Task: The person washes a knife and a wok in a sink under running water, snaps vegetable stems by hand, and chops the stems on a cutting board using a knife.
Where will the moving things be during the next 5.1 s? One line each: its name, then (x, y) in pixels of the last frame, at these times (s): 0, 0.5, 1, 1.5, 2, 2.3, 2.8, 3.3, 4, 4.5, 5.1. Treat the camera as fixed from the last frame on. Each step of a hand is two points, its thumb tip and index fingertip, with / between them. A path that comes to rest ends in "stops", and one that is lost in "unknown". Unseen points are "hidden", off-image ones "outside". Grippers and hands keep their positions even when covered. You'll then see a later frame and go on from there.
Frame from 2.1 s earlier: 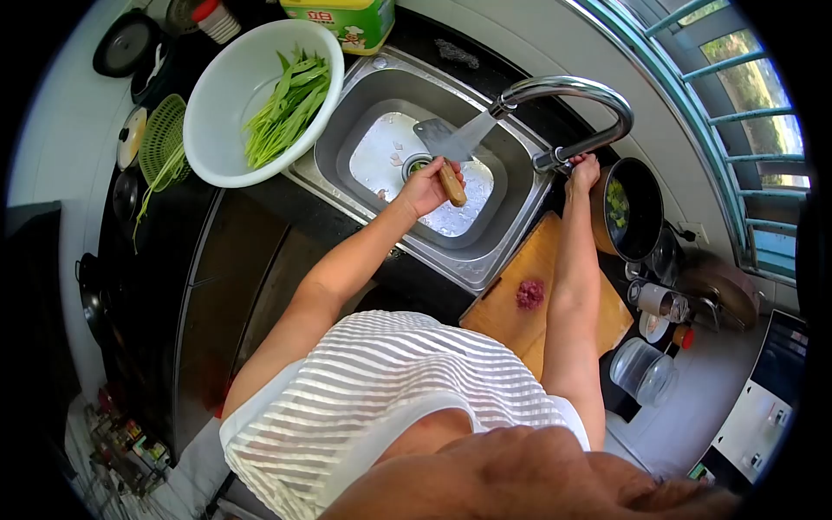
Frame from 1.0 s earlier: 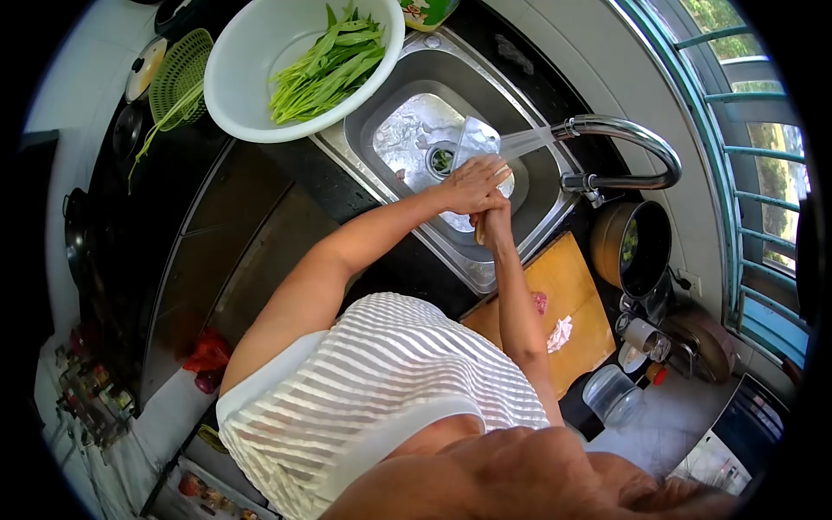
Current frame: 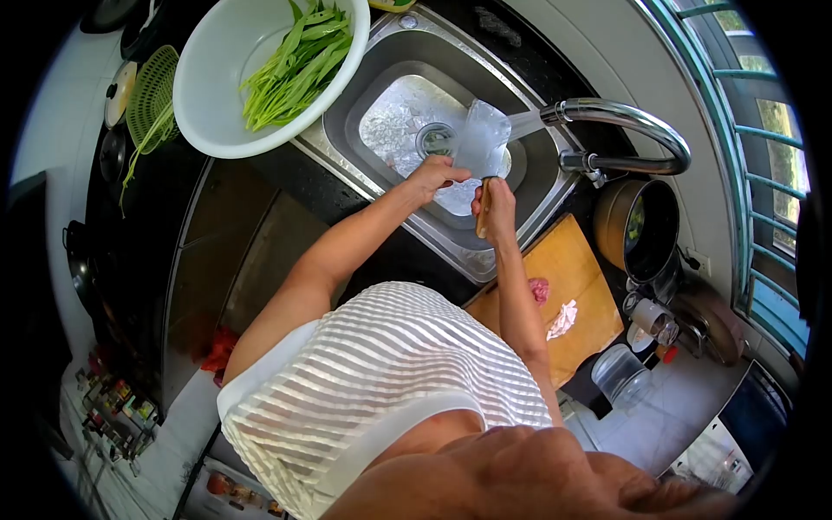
cleaver with wooden handle: (484, 156) (477, 187) (479, 160) (511, 203) (498, 171) (469, 179) (518, 221) (578, 266) (563, 264) stops
left hand: (468, 173)/(468, 171) (462, 139)/(459, 142) (460, 109)/(459, 107) (505, 125)/(505, 132) (450, 154)/(453, 171) (469, 180)/(473, 184) (485, 249)/(504, 225) (553, 280)/(569, 270) (488, 287)/(502, 276) (340, 290)/(339, 274) (174, 319)/(171, 319)
right hand: (494, 179)/(484, 183) (493, 206)/(484, 213) (490, 201)/(494, 182) (520, 241)/(525, 224) (499, 183)/(494, 176) (504, 216)/(510, 202) (604, 237)/(604, 218) (632, 499)/(630, 492) outside outside (242, 263)/(242, 258)

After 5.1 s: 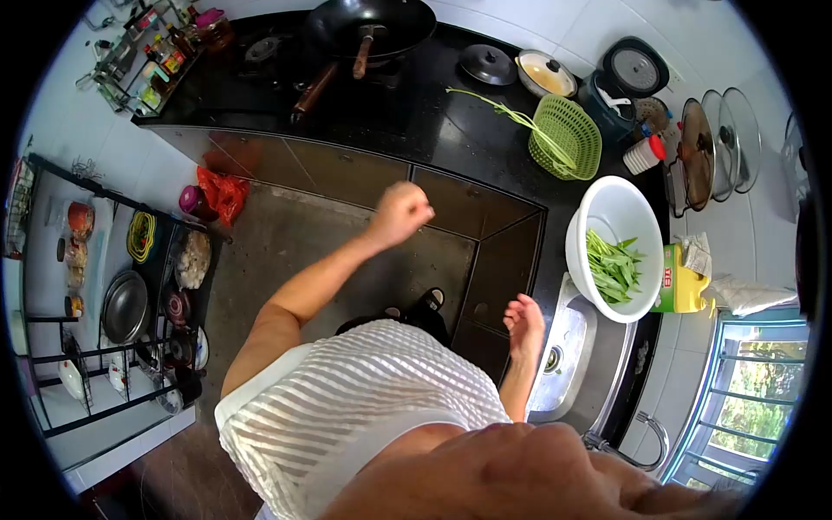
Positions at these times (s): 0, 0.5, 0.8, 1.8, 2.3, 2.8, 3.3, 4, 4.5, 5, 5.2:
black wok with wooden handle: (370, 26) (372, 26) (373, 27) (374, 27) (375, 28) (373, 28) (389, 33) (603, 271) (578, 396) (587, 389) (585, 393)
bunch of long green stems: (523, 121) (523, 121) (523, 121) (517, 124) (601, 102) (622, 219) stops
left hand: (426, 211)/(425, 206) (324, 79)/(310, 68) (343, 71)/(336, 69) (327, 71)/(325, 71) (327, 68)/(320, 66) (327, 68)/(313, 61) (322, 76)/(323, 73) (520, 278)/(532, 271) (532, 391)/(539, 386) (542, 385)/(547, 382) (543, 383)/(549, 381)
right hand: (528, 303)/(520, 295) (573, 272)/(560, 267) (595, 280)/(584, 274) (562, 150)/(568, 142) (599, 127)/(601, 128) (594, 185)/(607, 180) (616, 165)/(620, 144) (593, 492)/(582, 444) (587, 462)/(592, 463) (605, 455)/(601, 450) (603, 457)/(600, 452)

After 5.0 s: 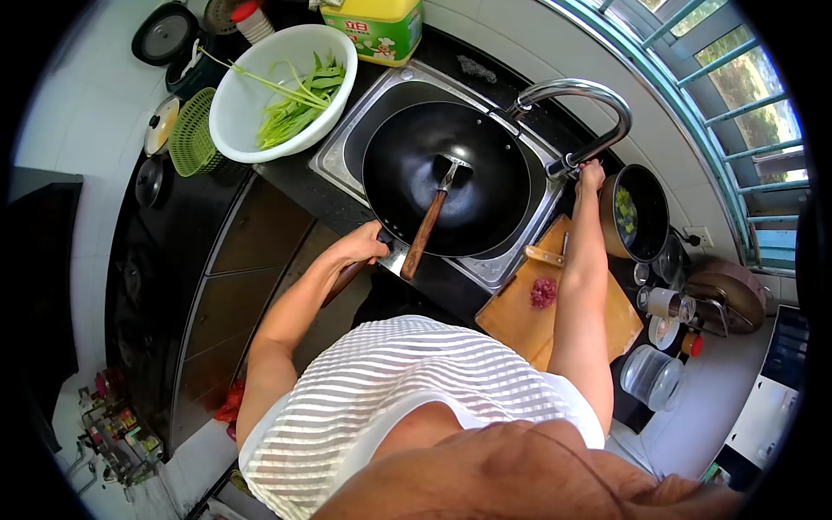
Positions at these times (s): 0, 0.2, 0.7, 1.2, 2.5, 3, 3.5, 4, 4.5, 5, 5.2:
black wok with wooden handle: (446, 178) (452, 179) (454, 174) (458, 156) (460, 170) stops
metal spatula with wooden handle: (432, 214) (432, 214) (432, 214) (432, 214) (421, 199) (399, 195) (337, 182) (334, 186) (285, 106) (301, 106) (285, 85)
gray scrubbing rag: (477, 69) (477, 69) (477, 69) (468, 64) (456, 171) (454, 188) (453, 177) (441, 175) (474, 183) (475, 183) (458, 181)
left hand: (387, 253)/(396, 239) (389, 248)/(399, 234) (391, 239)/(395, 227) (420, 217)/(414, 195) (418, 194)/(429, 199) (401, 211)/(404, 206) (343, 200)/(336, 190) (341, 205)/(333, 201) (292, 100)/(290, 97) (310, 98)/(310, 99) (299, 93)/(288, 78)
right hand: (595, 159)/(584, 161) (596, 161)/(587, 162) (589, 163)/(595, 167) (473, 71)/(471, 56) (461, 173)/(461, 162) (465, 191)/(459, 186) (456, 187)/(451, 182) (439, 180)/(436, 177) (470, 192)/(466, 187) (469, 194)/(465, 189) (456, 191)/(450, 183)

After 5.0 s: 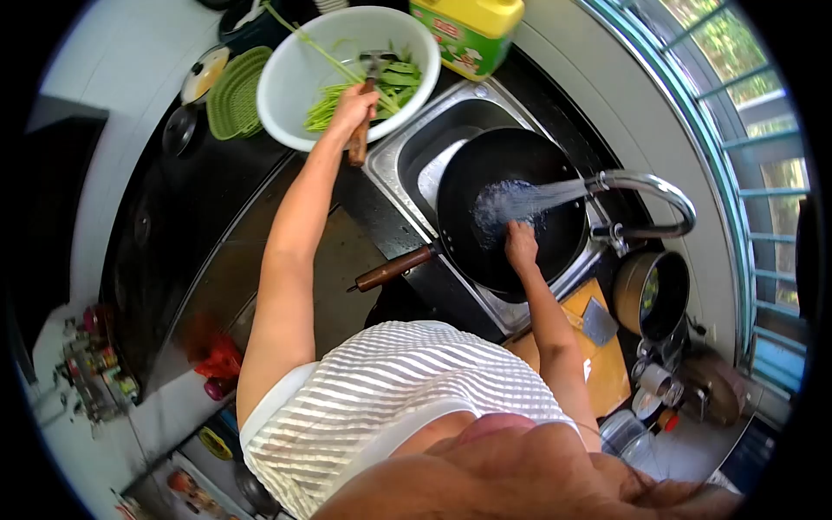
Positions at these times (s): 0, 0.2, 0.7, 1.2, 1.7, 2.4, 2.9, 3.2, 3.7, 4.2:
metal spatula with wooden handle: (367, 99) (362, 79) (505, 230) (445, 213) (409, 233) (409, 236) (305, 162) (307, 126) (334, 108) (334, 108)
gray scrubbing rag: (519, 221) (504, 214) (503, 211) (502, 208) (466, 228) (492, 250) (516, 196) (530, 218) (462, 224) (564, 182)
left hand: (378, 93)/(377, 93) (376, 94)/(366, 71) (523, 232)/(524, 226) (434, 244)/(435, 217) (403, 265)/(398, 253) (406, 263)/(403, 247) (321, 162)/(319, 158) (317, 114)/(317, 119) (354, 183)/(349, 186) (412, 251)/(413, 243)
right hand: (512, 234)/(510, 227) (501, 227)/(497, 218) (515, 243)/(511, 233) (505, 223)/(501, 215) (477, 241)/(474, 232) (499, 262)/(493, 254) (518, 209)/(514, 197) (527, 228)/(523, 220) (473, 238)/(469, 230) (553, 193)/(554, 188)

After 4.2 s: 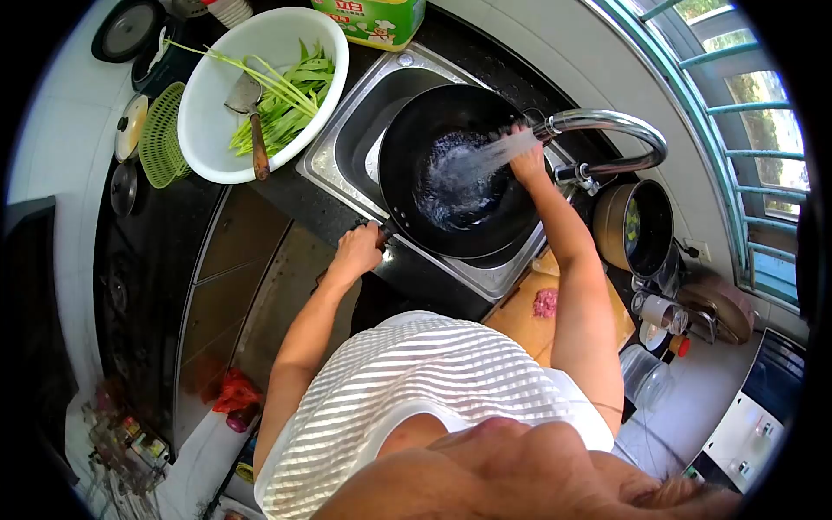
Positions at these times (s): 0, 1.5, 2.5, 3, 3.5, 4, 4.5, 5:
black wok with wooden handle: (462, 172) (489, 185) (470, 180) stops
gray scrubbing rag: (515, 131) (532, 192) (421, 123) (429, 212) (531, 181) (487, 220) (413, 192) (423, 195)
left hand: (371, 244)/(370, 235) (399, 285)/(411, 270) (385, 258)/(386, 246) stops
right hand: (506, 145)/(506, 140) (542, 196)/(538, 191) (414, 156)/(420, 129) (433, 246)/(435, 221) (531, 206)/(530, 187) (486, 244)/(481, 225) (420, 221)/(417, 201) (432, 211)/(431, 200)

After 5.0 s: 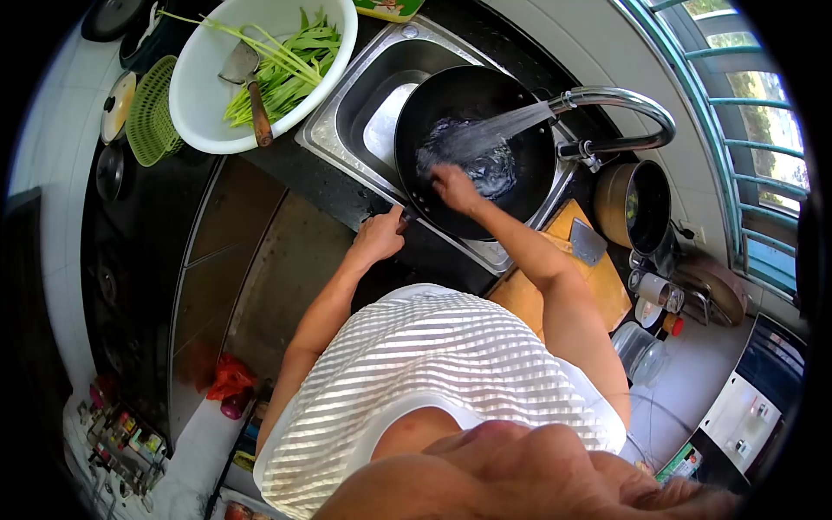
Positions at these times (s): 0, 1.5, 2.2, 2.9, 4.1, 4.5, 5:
black wok with wooden handle: (474, 152) (476, 150) (486, 164) (490, 195) (535, 224) (500, 257) (286, 396)
gray scrubbing rag: (428, 166) (525, 85) (495, 40) stops
left hand: (396, 232)/(398, 218) (395, 231)/(394, 216) (389, 251)/(394, 236) (375, 290)/(379, 268) (419, 317)/(436, 303) (391, 348)/(407, 331) (278, 441)/(280, 427)
right hand: (436, 183)/(434, 172) (534, 100)/(530, 89) (596, 208)/(595, 198) (584, 231)/(585, 218) (613, 199)/(610, 187) (626, 226)/(628, 212) (421, 188)/(433, 145)

